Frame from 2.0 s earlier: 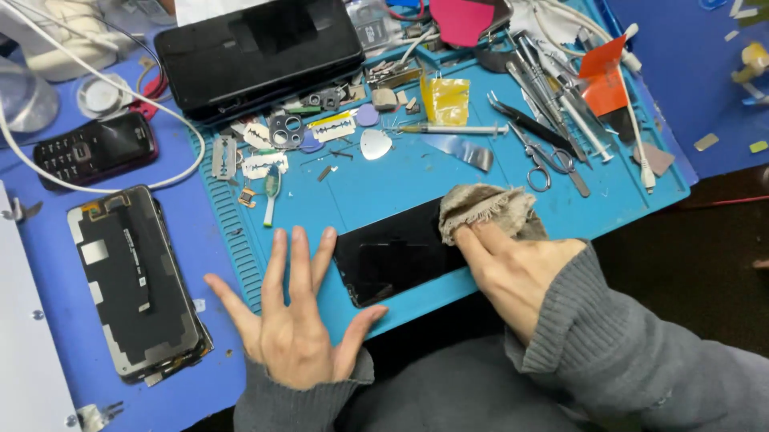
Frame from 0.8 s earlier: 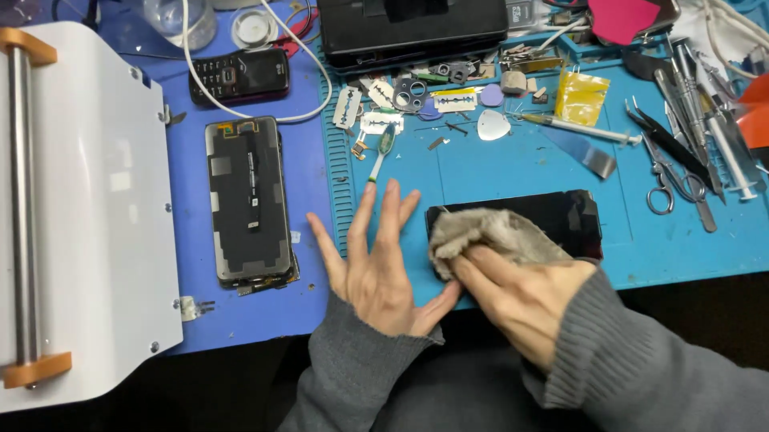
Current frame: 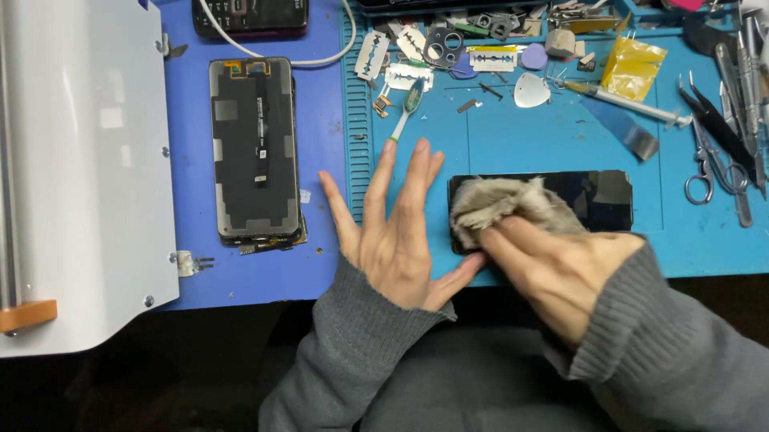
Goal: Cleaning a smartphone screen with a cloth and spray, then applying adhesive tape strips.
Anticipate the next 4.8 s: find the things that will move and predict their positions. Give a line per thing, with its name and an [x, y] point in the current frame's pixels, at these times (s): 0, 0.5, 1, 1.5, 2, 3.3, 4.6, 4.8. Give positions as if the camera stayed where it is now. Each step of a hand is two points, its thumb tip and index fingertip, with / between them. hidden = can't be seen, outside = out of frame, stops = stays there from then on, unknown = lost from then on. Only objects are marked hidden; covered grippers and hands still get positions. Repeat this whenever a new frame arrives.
grey-beige cleaning cloth: [505, 206] [490, 203] [511, 184] [561, 206] [668, 190] [676, 213] [671, 261] [594, 264]
left hand: [493, 249]/[423, 160] [493, 249]/[433, 163] [496, 250]/[435, 166] [503, 252]/[440, 165] [506, 251]/[440, 163] [507, 252]/[457, 166] [508, 255]/[465, 174] [509, 254]/[468, 172]
right hand: [514, 237]/[487, 217] [501, 235]/[473, 218] [512, 225]/[485, 191] [554, 247]/[527, 207] [625, 230]/[610, 216] [635, 268]/[622, 211] [596, 357]/[642, 288] [588, 303]/[557, 262]

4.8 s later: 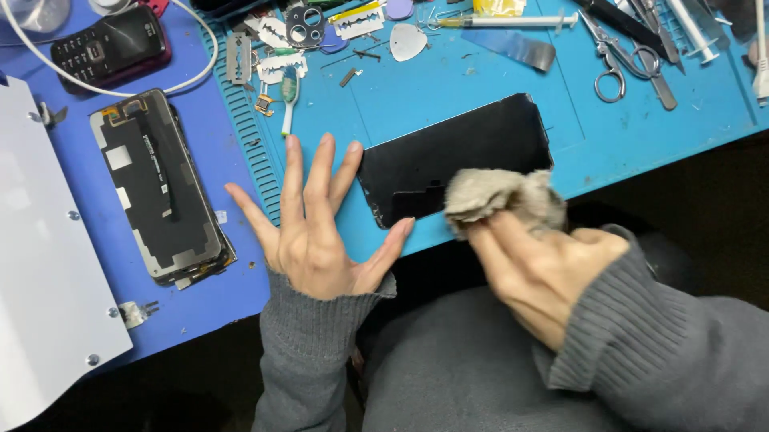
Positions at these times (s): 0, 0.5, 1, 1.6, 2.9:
grey-beige cleaning cloth: [502, 198] [486, 191] [522, 142] [491, 165] [401, 132]
left hand: [415, 213]/[351, 145] [408, 211]/[353, 145] [411, 210]/[353, 145] [408, 210]/[346, 144] [397, 193]/[309, 105]
right hand: [506, 238]/[469, 206] [504, 221]/[463, 191] [547, 206]/[513, 184] [515, 201]/[479, 180] [408, 180]/[361, 142]

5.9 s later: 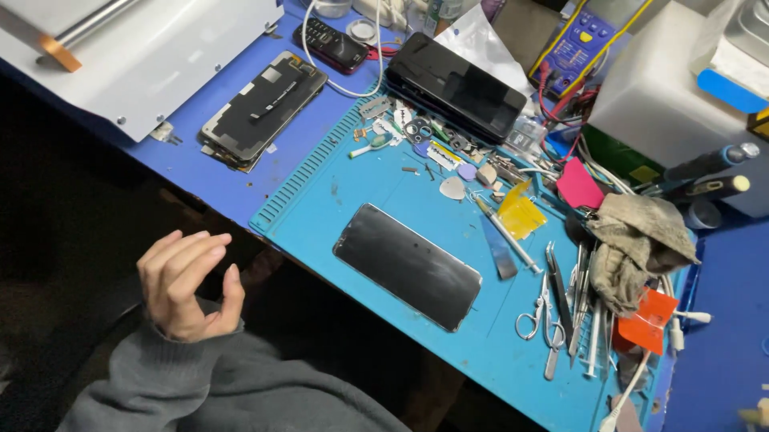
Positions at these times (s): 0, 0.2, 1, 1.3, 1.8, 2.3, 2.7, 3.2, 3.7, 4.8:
roll of masking tape: hidden hidden outside [330, 281] [322, 255] [370, 270] [370, 278] [370, 286] [382, 283] [414, 329]
left hand: [229, 264]/[216, 256] [250, 260]/[237, 252] [306, 405]/[357, 347] [271, 324]/[313, 201] [300, 322]/[296, 184] [326, 293]/[326, 232] [316, 295]/[307, 263] [314, 270]/[322, 267] [310, 249]/[320, 256] [333, 269]/[328, 269]

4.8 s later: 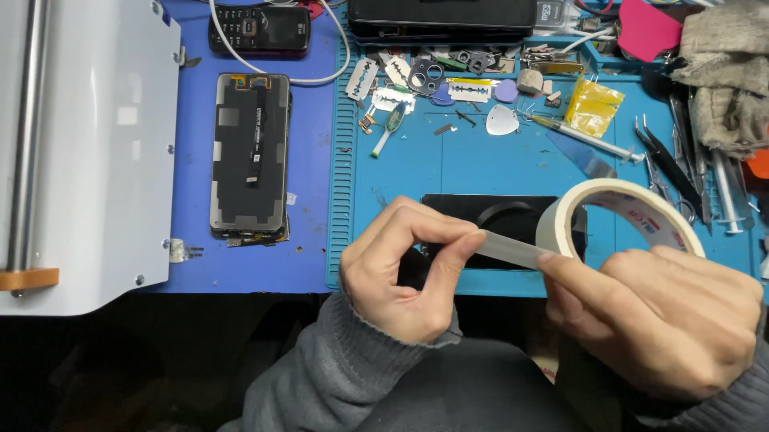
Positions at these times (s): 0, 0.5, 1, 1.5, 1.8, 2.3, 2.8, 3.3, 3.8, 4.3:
roll of masking tape: [621, 244] [640, 258] [702, 227] [669, 224] [667, 231] [660, 227] [655, 224] stops
strip of masking tape: [511, 250] [498, 253] [519, 223] [503, 217] stops
left hand: [477, 231]/[472, 234] [418, 230]/[416, 245] [423, 195]/[417, 216] [417, 182]/[412, 203] [419, 178]/[413, 201] [420, 174]/[413, 201] [419, 177]/[414, 205] [417, 178]/[412, 206] [415, 176]/[412, 207] [409, 175]/[412, 211]
right hand: [554, 286]/[543, 261] [626, 315]/[564, 263] [687, 255]/[612, 226] [632, 258]/[593, 222] [636, 271]/[593, 232] [624, 265]/[582, 227] [618, 266]/[575, 221] [625, 271]/[581, 232] [621, 265]/[577, 225] [618, 262]/[576, 218]

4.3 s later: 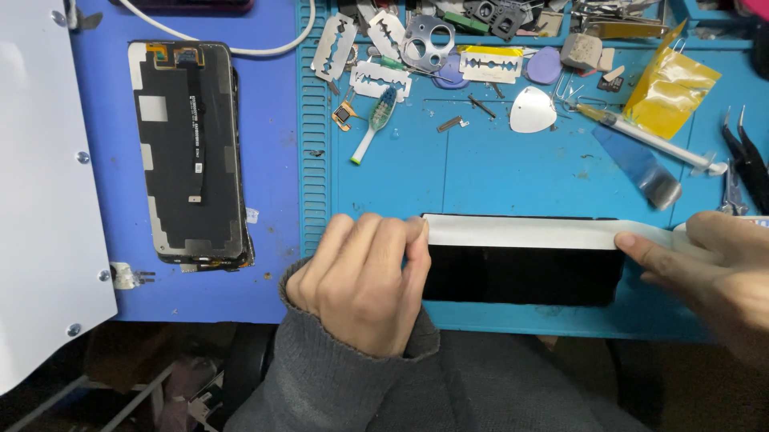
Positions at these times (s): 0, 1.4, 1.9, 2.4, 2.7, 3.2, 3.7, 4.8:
roll of masking tape: [727, 240] [730, 233] [720, 224] hidden hidden hidden [753, 250] hidden
strip of masking tape: [524, 233] [524, 223] [526, 214] [530, 218] [530, 219] [535, 217] [539, 222] [527, 218]
left hand: [399, 205]/[400, 263] [419, 228]/[407, 251] [482, 342]/[444, 246] [575, 380]/[514, 223] [654, 401]/[641, 239] [596, 373]/[525, 220] [677, 395]/[660, 222] [638, 229]/[648, 239]
right hand: [664, 274]/[621, 217] [661, 256]/[620, 210] [666, 249]/[637, 199] [654, 260]/[639, 209] [652, 263]/[634, 209] [653, 263]/[658, 215] [671, 249]/[694, 197] [691, 232]/[717, 219]

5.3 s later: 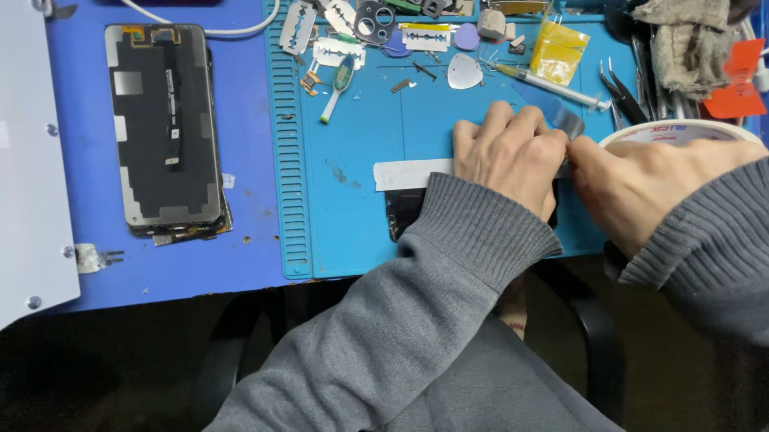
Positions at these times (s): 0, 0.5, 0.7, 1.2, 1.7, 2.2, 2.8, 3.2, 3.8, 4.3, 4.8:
roll of masking tape: [680, 154] [685, 215] [703, 218] [650, 224] [596, 262] [629, 219] [642, 197] [649, 195] [640, 187] [635, 189] [634, 190]
strip of masking tape: [463, 173] [455, 174] [448, 175] [479, 175] stops
strip of masking tape: hidden hidden hidden hidden [515, 262] [474, 228] [482, 214] [482, 215] [474, 213] stops
left hand: [526, 166]/[545, 166] [541, 155]/[551, 169] [528, 133]/[584, 86] [578, 247]/[562, 240] [506, 250]/[485, 279] [378, 215]/[371, 244] [385, 208]/[377, 237] [382, 205]/[371, 234] [378, 203]/[372, 233] stops
right hand: [597, 156]/[606, 170] [594, 238]/[582, 217] [630, 249]/[613, 202] [588, 268]/[572, 201] [527, 311]/[537, 221] [600, 272]/[555, 220] [610, 244]/[564, 194] [621, 228]/[565, 199] [630, 217]/[561, 211] [622, 223]/[549, 206] [621, 221]/[549, 208]

